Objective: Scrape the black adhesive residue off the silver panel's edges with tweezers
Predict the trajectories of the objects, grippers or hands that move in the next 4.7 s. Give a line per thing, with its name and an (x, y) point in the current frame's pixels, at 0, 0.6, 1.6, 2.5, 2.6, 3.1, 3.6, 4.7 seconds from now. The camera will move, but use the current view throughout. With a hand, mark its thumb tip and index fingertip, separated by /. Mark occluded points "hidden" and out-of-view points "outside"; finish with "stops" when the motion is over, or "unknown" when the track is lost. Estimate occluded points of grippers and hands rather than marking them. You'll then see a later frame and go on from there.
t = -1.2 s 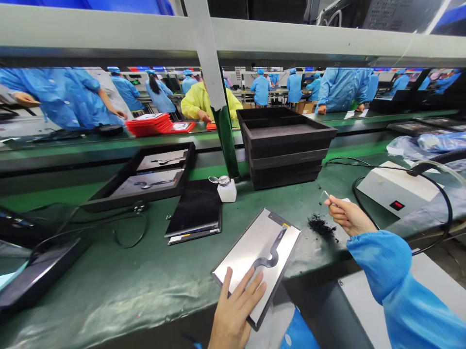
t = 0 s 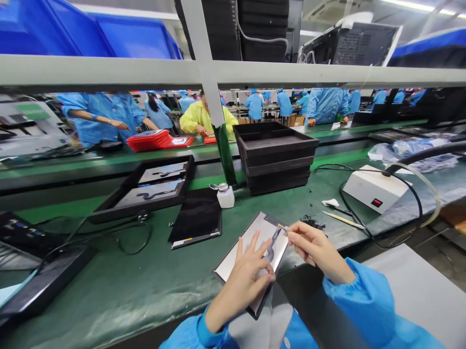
metal tweezers: (286, 231) (278, 283) (279, 288) (287, 274) (288, 271) (296, 256) (301, 243) (308, 226)
left hand: (265, 270)/(269, 279) (259, 270)/(264, 280) (263, 264)/(274, 246) (261, 269)/(275, 254) stops
right hand: (287, 233)/(290, 243) (284, 281)/(283, 297) (279, 287)/(285, 307) (289, 269)/(289, 288) (291, 265)/(291, 285) (297, 252)/(298, 271) (301, 238)/(302, 255) (305, 221)/(307, 233)

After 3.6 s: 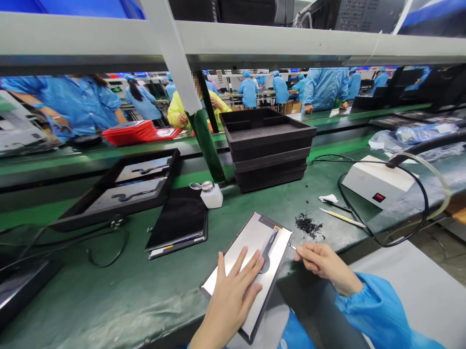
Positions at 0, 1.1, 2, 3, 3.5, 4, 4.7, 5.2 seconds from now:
silver display panel with flex cable: (248, 273) (248, 273) (247, 273) (247, 272) (247, 272) (247, 272) (238, 278) (241, 272)
metal tweezers: (295, 249) (303, 229) (308, 210) (312, 193) (318, 187) (319, 185) (291, 226) (270, 296)
left hand: (257, 281)/(266, 258) (256, 280)/(265, 259) (256, 281)/(265, 259) (255, 282)/(265, 260) (255, 282)/(265, 259) (268, 305)/(264, 258) (262, 268)/(264, 279) (263, 258)/(266, 266)
right hand: (294, 245)/(296, 261) (300, 223)/(302, 235) (303, 207)/(307, 216) (307, 190)/(311, 198) (312, 184)/(315, 191) (314, 181)/(318, 191) (286, 234)/(296, 238) (268, 300)/(276, 304)

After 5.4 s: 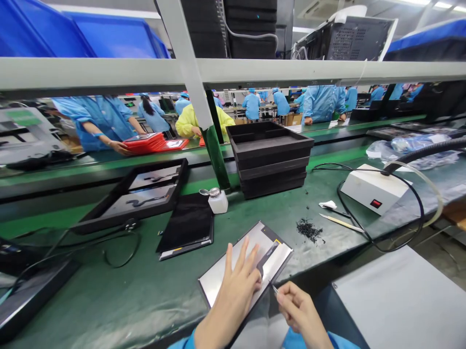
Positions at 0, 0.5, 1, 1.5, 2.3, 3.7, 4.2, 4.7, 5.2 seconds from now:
metal tweezers: (277, 291) (273, 300) (274, 305) (269, 306) (283, 296) (313, 270) (321, 262) (331, 255) (341, 247)
left hand: (257, 278)/(256, 286) (268, 268)/(269, 275) (273, 280)/(277, 284) (256, 283)/(273, 269) stops
right hand: (278, 291)/(279, 301) (272, 301)/(277, 307) (273, 305)/(273, 318) (273, 303)/(269, 325) (286, 289)/(282, 312) (312, 262)/(309, 280) (321, 254)/(319, 272) (331, 248)/(328, 264) (341, 241)/(337, 256)

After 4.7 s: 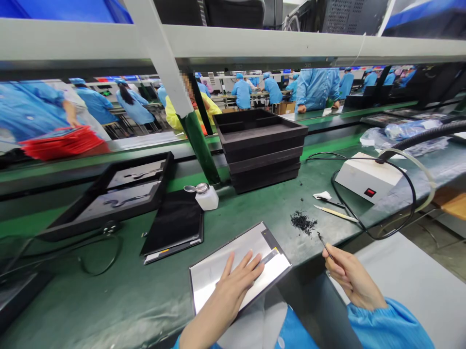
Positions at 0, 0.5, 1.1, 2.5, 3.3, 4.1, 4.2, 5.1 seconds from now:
metal tweezers: (326, 249) (336, 241) (346, 233) (276, 285) (276, 289) (282, 286) (282, 285) (295, 280)
left hand: (248, 280)/(266, 266) (248, 279)/(265, 265) (248, 280)/(266, 265) (264, 268)/(267, 276) (265, 289)/(271, 262) (259, 294)/(266, 268) stops
right hand: (326, 242)/(322, 258) (336, 234)/(332, 248) (345, 228)/(342, 240) (279, 284)/(282, 295) (280, 288)/(275, 303) (286, 281)/(283, 302) (286, 281)/(284, 301) (295, 272)/(294, 291)

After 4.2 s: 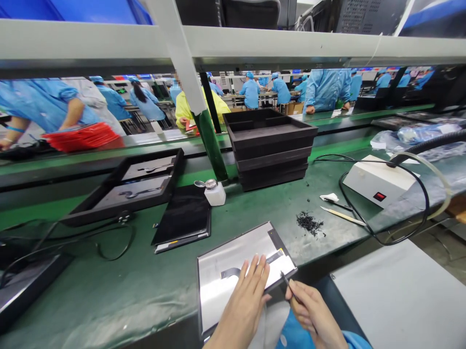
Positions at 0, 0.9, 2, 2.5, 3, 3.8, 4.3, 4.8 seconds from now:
metal tweezers: (287, 283) (300, 279) (313, 270) (320, 267) (325, 264) (329, 261) (290, 269) (290, 281)
right hand: (291, 279)/(288, 299) (300, 271)/(297, 290) (313, 262)/(309, 278) (319, 258)/(315, 272) (326, 254)/(320, 269) (329, 252)/(323, 267) (292, 273)/(294, 283) (292, 277)/(292, 296)

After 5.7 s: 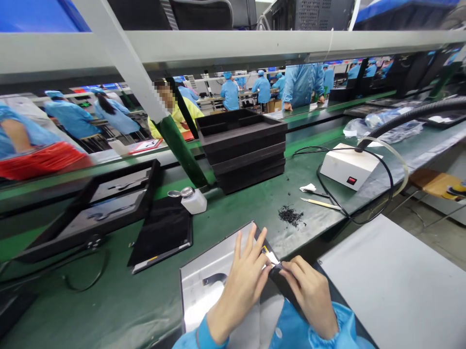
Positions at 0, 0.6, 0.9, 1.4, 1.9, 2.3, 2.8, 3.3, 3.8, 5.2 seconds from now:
metal tweezers: (277, 267) (279, 278) (276, 281) (275, 283) (275, 286) (275, 285) (275, 285) (279, 285) (284, 282) (298, 277)
left hand: (263, 262)/(267, 270) (265, 261)/(265, 269) (258, 271)/(262, 281) (271, 263)/(272, 268) (259, 293)/(265, 266) (257, 288)/(266, 265) stops
right hand: (283, 270)/(277, 271) (280, 272)/(282, 289) (279, 278)/(279, 286) (278, 281)/(278, 293) (278, 281)/(274, 300) (277, 285)/(278, 299) (277, 283)/(273, 301) (281, 281)/(278, 299) (285, 277)/(282, 295) (299, 268)/(294, 283)

